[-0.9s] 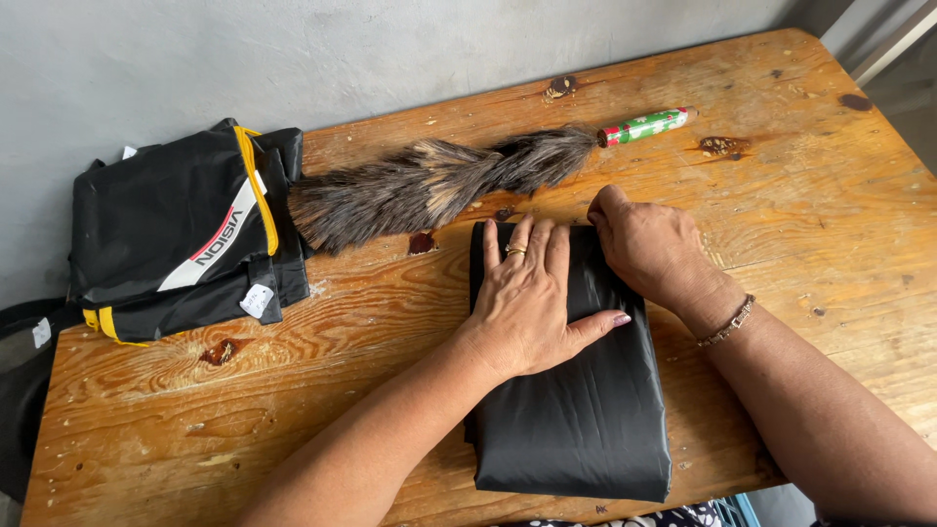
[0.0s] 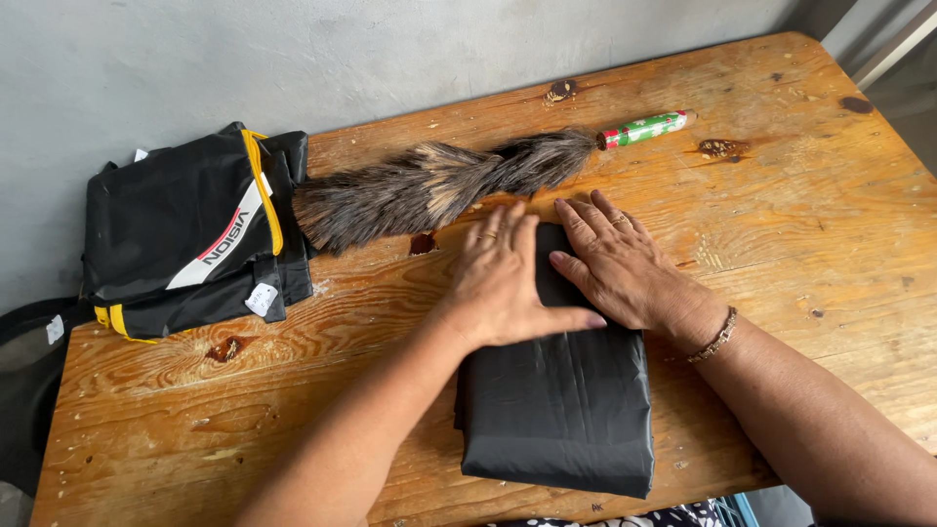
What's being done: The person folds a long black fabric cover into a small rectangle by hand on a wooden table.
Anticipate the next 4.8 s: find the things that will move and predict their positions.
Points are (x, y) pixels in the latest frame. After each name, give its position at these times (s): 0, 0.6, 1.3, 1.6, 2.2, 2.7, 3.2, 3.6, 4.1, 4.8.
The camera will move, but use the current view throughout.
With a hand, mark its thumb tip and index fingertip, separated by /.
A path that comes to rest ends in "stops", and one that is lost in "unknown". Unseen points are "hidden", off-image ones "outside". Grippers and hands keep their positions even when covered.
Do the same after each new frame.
black fabric cover: (556, 359) (561, 360) (569, 360) (547, 348) (537, 306) (551, 301) (564, 299) (519, 327) (508, 333) (501, 315)
left hand: (604, 325)/(534, 225) (516, 230)/(512, 229) (627, 349)/(568, 257) (606, 362)/(565, 228) (574, 356)/(534, 284) (580, 356)/(546, 292) (535, 330)/(547, 291) (508, 297)/(475, 302) (464, 292)/(478, 288) (438, 284)/(461, 263)
right hand: (559, 267)/(562, 213) (552, 273)/(557, 230) (564, 279)/(569, 235) (571, 281)/(591, 228) (579, 271)/(630, 248) (595, 275)/(645, 229) (605, 281)/(650, 225) (573, 352)/(578, 308) (550, 365)/(534, 354) (515, 404)/(523, 350)

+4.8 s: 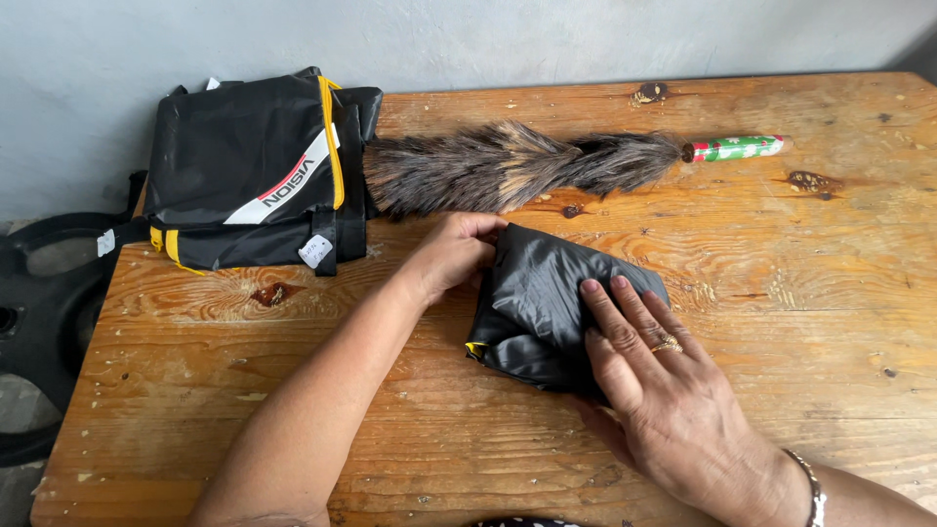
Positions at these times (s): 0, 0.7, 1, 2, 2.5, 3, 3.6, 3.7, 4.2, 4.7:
black fabric cover: (564, 310) (584, 302) (580, 293) (575, 295) (564, 296) (546, 296) (545, 299) (543, 294) (578, 301) (554, 307)
left hand: (496, 267)/(523, 250) (523, 372)/(580, 284) (544, 341)/(571, 270) (557, 375)/(596, 259) (543, 374)/(590, 271) (527, 349)/(570, 294) (543, 379)/(568, 305) (539, 371)/(562, 300) (553, 386)/(553, 298) (572, 358)/(530, 265)
right hand: (571, 404)/(592, 351) (613, 352)/(618, 344) (606, 355)/(609, 332) (579, 354)/(571, 316) (624, 354)/(585, 295) (623, 368)/(574, 301) (618, 373)/(578, 317) (630, 360)/(575, 311) (637, 377)/(615, 319) (571, 335)/(553, 261)

